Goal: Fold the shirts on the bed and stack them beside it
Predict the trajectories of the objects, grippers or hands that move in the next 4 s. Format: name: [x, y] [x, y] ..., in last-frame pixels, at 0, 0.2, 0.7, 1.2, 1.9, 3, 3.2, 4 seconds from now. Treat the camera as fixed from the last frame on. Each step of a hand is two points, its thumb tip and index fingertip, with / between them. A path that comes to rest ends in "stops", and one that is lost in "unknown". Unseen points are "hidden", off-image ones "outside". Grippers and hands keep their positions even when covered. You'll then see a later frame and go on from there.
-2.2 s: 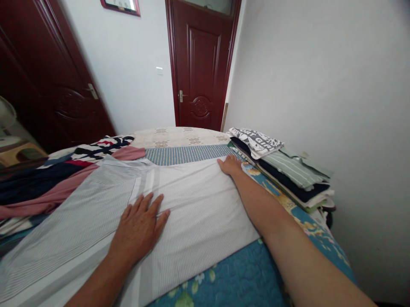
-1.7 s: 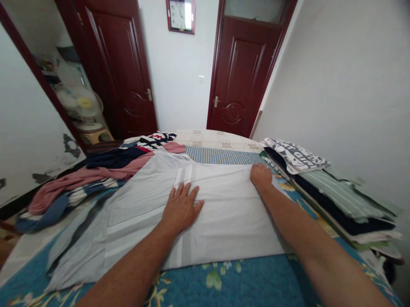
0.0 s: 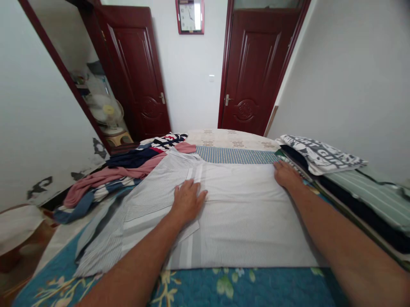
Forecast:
light gray striped shirt: [205, 213] [205, 213] [204, 210] [209, 210] [202, 221] [207, 229] [208, 226] [198, 229]
left hand: [203, 191]/[199, 184] [182, 183]/[179, 179] [176, 151]/[171, 147] [179, 143]/[179, 142] [156, 154]/[158, 141] [129, 217]/[136, 209] [128, 231]/[133, 228] [163, 196]/[157, 189]
right hand: [277, 170]/[275, 163] [277, 170]/[273, 163] [277, 169]/[276, 164] [281, 166]/[280, 162] [307, 175]/[304, 174] [332, 218]/[321, 214] [332, 223]/[320, 219] [286, 210]/[284, 198]

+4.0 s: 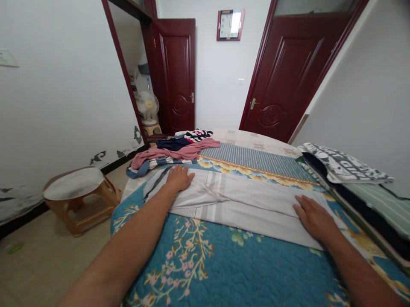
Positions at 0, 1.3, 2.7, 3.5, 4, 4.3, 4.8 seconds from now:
light gray striped shirt: [224, 196] [224, 196] [222, 201] [220, 205] [222, 203] [222, 206] [228, 201]
left hand: [193, 174]/[188, 169] [209, 192]/[208, 176] [181, 207]/[187, 203] [188, 214]/[190, 199] [193, 236]/[193, 226] [185, 239]/[187, 237] [182, 175]/[182, 165]
right hand: [296, 206]/[296, 198] [257, 188]/[260, 180] [233, 208]/[231, 195] [220, 197]/[216, 191] [220, 218]/[213, 194] [224, 213]/[220, 211] [213, 229]/[205, 218]

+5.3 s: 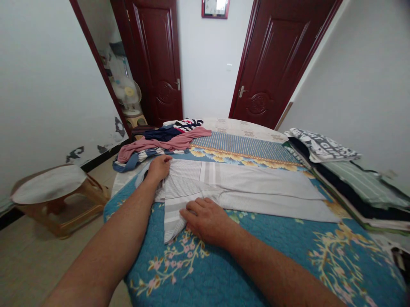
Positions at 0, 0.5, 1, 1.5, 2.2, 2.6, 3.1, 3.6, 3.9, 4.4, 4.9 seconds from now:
left hand: [169, 163]/[172, 158] [169, 163]/[173, 160] [187, 174]/[189, 168] [186, 171]/[187, 168] [190, 178]/[189, 178] [199, 173]/[202, 171] [205, 178]/[200, 168] [215, 182]/[210, 165] [215, 183]/[210, 165] [216, 183]/[210, 166] [200, 174]/[197, 164]
right hand: [187, 224]/[186, 219] [204, 175]/[202, 178] [213, 186]/[210, 161] [235, 176]/[232, 165] [228, 193]/[228, 199] [228, 183]/[224, 181] [220, 193]/[218, 180] [221, 187]/[225, 174] [242, 184]/[247, 173] [308, 189]/[316, 188] [315, 189]/[319, 195]

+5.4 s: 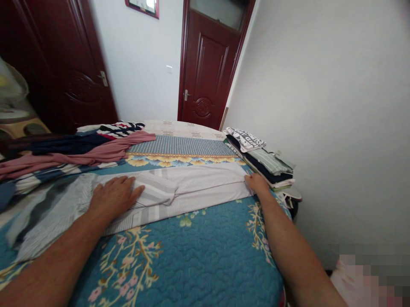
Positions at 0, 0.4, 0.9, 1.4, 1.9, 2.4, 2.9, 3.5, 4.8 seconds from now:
light gray striped shirt: [163, 194] [158, 194] [158, 194] [157, 195] [154, 196] [154, 196] [147, 194] [147, 194] [152, 198]
left hand: [142, 186]/[137, 183] [142, 187]/[136, 184] [149, 186]/[145, 179] [148, 189]/[144, 182] [150, 190]/[146, 183] [152, 189]/[151, 180] [188, 194]/[189, 174] [196, 202]/[193, 185] [176, 194]/[176, 195]
right hand: [247, 176]/[249, 180] [247, 173]/[245, 176] [245, 173]/[244, 170] [197, 186]/[196, 181] [193, 186]/[191, 181] [183, 197]/[176, 195] [192, 191]/[190, 180] [202, 171]/[208, 165] [220, 176]/[218, 178]

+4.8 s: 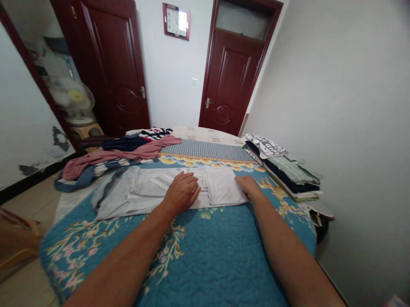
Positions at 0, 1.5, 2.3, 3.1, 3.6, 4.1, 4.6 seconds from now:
light gray striped shirt: [179, 189] [162, 188] [162, 190] [166, 187] [205, 185] stops
left hand: [199, 188]/[199, 189] [153, 165]/[157, 164] [118, 177]/[107, 179] [129, 177]/[127, 175] [176, 172]/[169, 169] [173, 174]/[169, 179] [171, 179]/[169, 176]
right hand: [238, 178]/[236, 180] [175, 174]/[176, 176] [199, 179]/[202, 187] [201, 173]/[202, 175] [238, 177]/[238, 178] [225, 179]/[228, 172] [222, 176]/[225, 174]

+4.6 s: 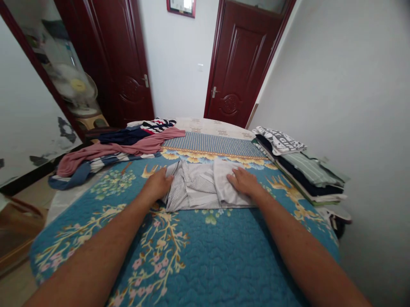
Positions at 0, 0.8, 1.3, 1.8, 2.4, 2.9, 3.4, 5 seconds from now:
light gray striped shirt: [206, 184] [204, 184] [204, 183] [205, 184] [206, 184] [206, 184] [208, 184] [183, 184]
left hand: [173, 177]/[171, 173] [168, 174]/[170, 167] [170, 173]/[169, 168] [171, 174]/[168, 167] [169, 172]/[169, 180] stops
right hand: [229, 175]/[232, 171] [232, 169]/[233, 167] [234, 191]/[237, 179] [227, 204]/[226, 187] [257, 183]/[256, 177] [252, 180]/[250, 183] [244, 166]/[243, 169] [196, 192]/[197, 178]

